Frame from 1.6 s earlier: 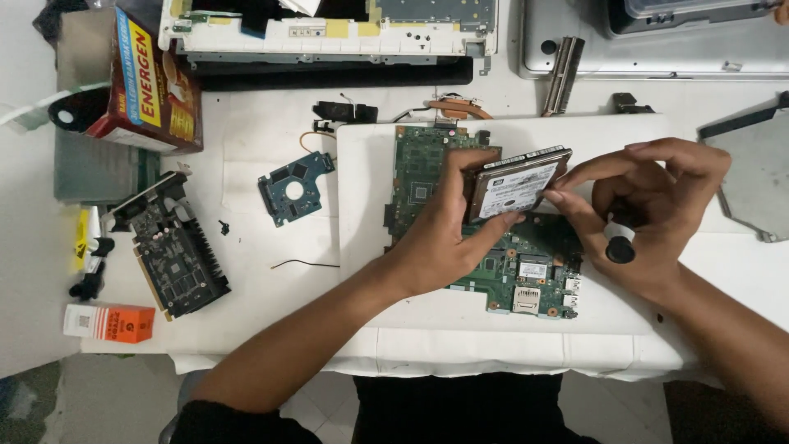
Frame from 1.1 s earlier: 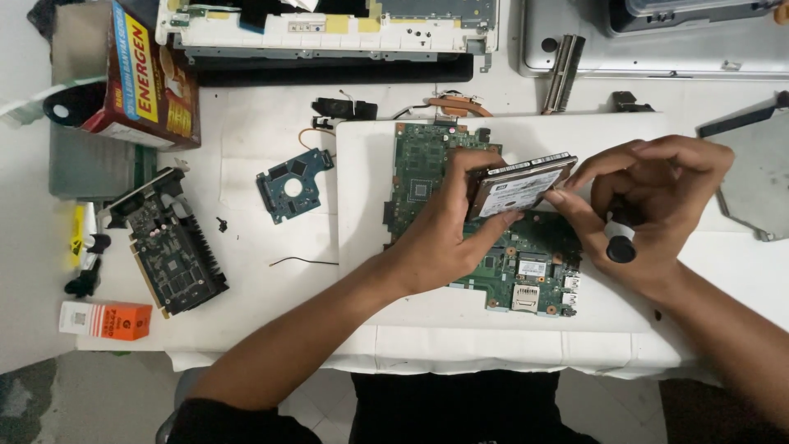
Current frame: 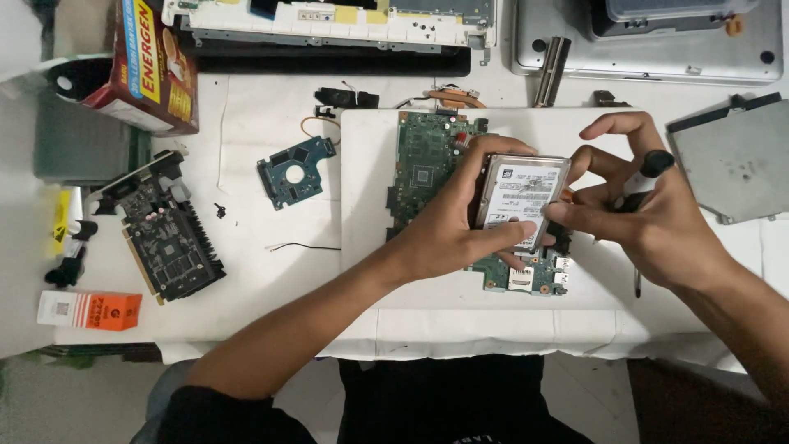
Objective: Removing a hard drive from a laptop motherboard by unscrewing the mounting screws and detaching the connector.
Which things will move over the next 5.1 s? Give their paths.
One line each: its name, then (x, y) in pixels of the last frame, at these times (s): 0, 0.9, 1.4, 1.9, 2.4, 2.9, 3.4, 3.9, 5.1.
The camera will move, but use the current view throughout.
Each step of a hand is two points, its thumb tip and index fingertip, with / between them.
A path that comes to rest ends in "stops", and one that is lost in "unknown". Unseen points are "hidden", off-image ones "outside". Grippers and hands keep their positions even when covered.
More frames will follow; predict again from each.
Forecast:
silver hard drive with white label: (521, 201) (514, 204) (501, 190) (508, 191) (506, 193) (504, 194) (505, 196) (503, 193) (513, 194)
black and white screwdriver: (639, 187) (611, 191) (692, 133) (635, 181) (630, 173) (642, 171) (612, 197) (653, 149) (667, 139)
gray ribbon cable with orange connector: (567, 196) (561, 196) (571, 193) (586, 199) (580, 197) (579, 196) (578, 195) (577, 195) (584, 188)
left hand: (531, 230)/(527, 161) (528, 230)/(519, 166) (521, 207)/(507, 155) (527, 210)/(509, 156) (526, 207)/(512, 156) (524, 213)/(511, 156) (529, 211)/(509, 158) (527, 207)/(510, 153) (539, 205)/(541, 195)
right hand: (556, 217)/(585, 141) (563, 227)/(563, 154) (701, 133)/(682, 158) (629, 187)/(734, 157) (619, 181)/(720, 139) (566, 199)/(708, 133) (564, 209)/(560, 176) (599, 178)/(712, 119) (655, 159)/(737, 118)

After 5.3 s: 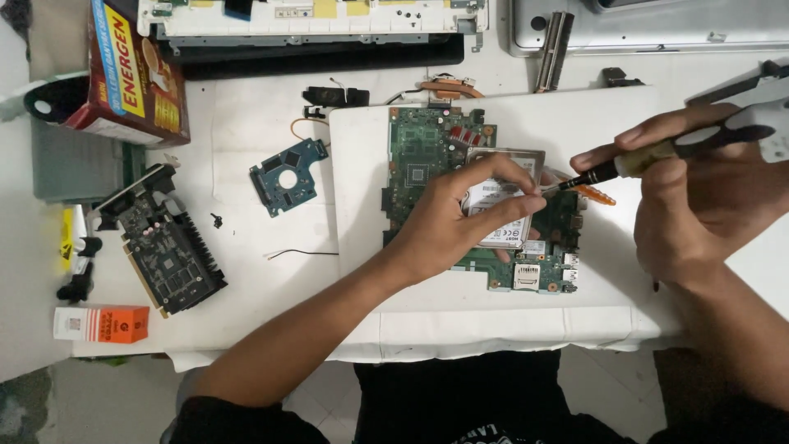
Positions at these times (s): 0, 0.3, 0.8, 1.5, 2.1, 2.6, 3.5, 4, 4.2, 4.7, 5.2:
silver hard drive with white label: (502, 197) (488, 181) (481, 177) (486, 187) (487, 184) (497, 178) (514, 186) (513, 191) (517, 200) (515, 198) (486, 178)
black and white screwdriver: (678, 147) (667, 145) (639, 201) (512, 346) (494, 351) (592, 201) (607, 197) (612, 190) (615, 170) (604, 168) (674, 95)
gray ribbon cable with orange connector: (582, 189) (569, 184) (552, 189) (563, 199) (567, 197) (542, 179) hidden hidden hidden hidden (564, 184)
left hand: (532, 209)/(531, 198) (505, 170)/(516, 158) (493, 171)/(508, 160) (497, 180)/(511, 167) (509, 182)/(503, 134) (523, 206)/(504, 123) (524, 209)/(519, 147) (529, 213)/(523, 156) (534, 227)/(529, 151) (528, 225)/(517, 143) (508, 193)/(492, 130)
right hand: (665, 158)/(724, 121) (679, 149)/(702, 133) (645, 257)/(645, 237) (518, 331)/(486, 321) (505, 329)/(488, 325) (549, 200)/(562, 178) (551, 201)/(569, 176) (554, 201)/(557, 186) (563, 210)/(557, 206) (562, 205)/(556, 206) (654, 131)/(658, 76)

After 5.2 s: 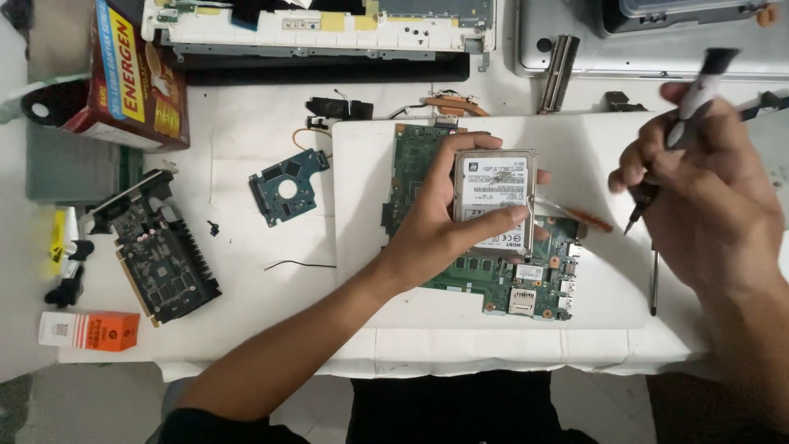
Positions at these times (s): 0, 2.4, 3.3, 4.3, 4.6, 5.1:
silver hard drive with white label: (494, 202) (497, 207) (498, 209) (500, 212) stops
black and white screwdriver: (682, 130) (635, 212) (659, 216) (635, 201) (639, 222) (609, 243)
gray ribbon cable with orange connector: (572, 213) (578, 222) (563, 221) (569, 221) (590, 227) (594, 228)
left hand: (516, 220)/(501, 155) (511, 208)/(503, 157) (515, 214)/(505, 161) (525, 224)/(507, 163) (528, 225)/(508, 162) (529, 232)/(511, 165)
right hand: (662, 163)/(667, 110) (591, 243)/(620, 175) (608, 211)/(750, 228) (621, 198)/(659, 198) (612, 218)/(734, 235) (593, 250)/(590, 234)

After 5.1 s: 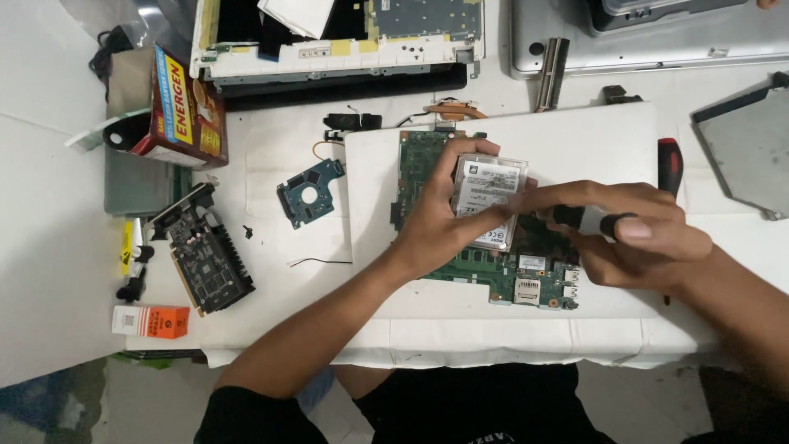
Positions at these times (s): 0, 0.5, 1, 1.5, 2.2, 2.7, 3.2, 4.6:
black and white screwdriver: (579, 218) (582, 214) (594, 197) (594, 212) (595, 202) (590, 215) (589, 213) (624, 201)
gray ribbon cable with orange connector: (573, 208) (577, 209) (580, 209) hidden hidden hidden hidden (533, 198)
left hand: (513, 216)/(494, 156) (513, 215)/(494, 157) (511, 209)/(492, 155) (513, 209)/(493, 155) (513, 208)/(494, 156) (510, 208)/(492, 157) (511, 204)/(494, 154) (483, 171)/(498, 152)
right hand: (570, 227)/(557, 210) (590, 213)/(552, 209) (579, 205)/(604, 190) (541, 231)/(643, 212) (572, 216)/(596, 201) (601, 225)/(588, 206) (641, 226)/(549, 203) (580, 202)/(585, 183)

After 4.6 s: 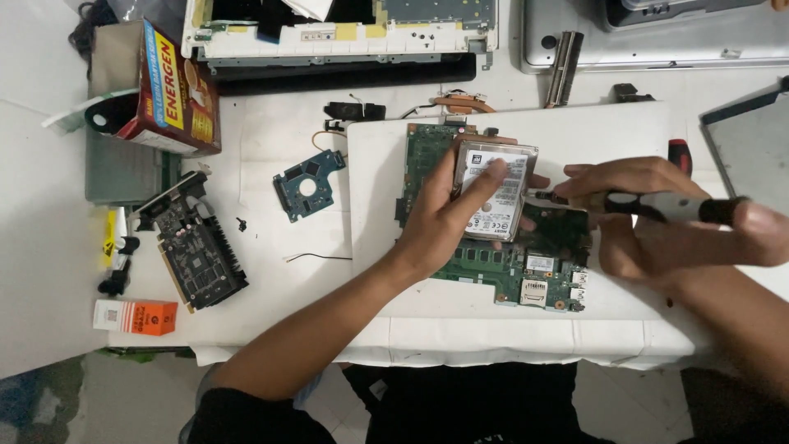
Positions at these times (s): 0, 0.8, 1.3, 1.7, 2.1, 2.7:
silver hard drive with white label: (493, 191) (485, 188) (491, 194) (492, 197) (485, 184) (289, 179)
black and white screwdriver: (641, 205) (595, 245) (600, 253) (603, 256) (604, 251) hidden
gray ribbon cable with orange connector: (546, 199) (524, 195) (528, 199) (531, 202) (524, 195) (544, 204)
left hand: (499, 169)/(510, 149) (489, 164)/(501, 146) (495, 175)/(500, 146) (496, 178)/(496, 143) (486, 166)/(505, 145) (290, 171)/(287, 147)
right hand: (594, 204)/(602, 185) (657, 290)/(555, 221) (638, 298)/(540, 224) (662, 294)/(551, 228) (628, 281)/(558, 221) (568, 199)/(567, 189)

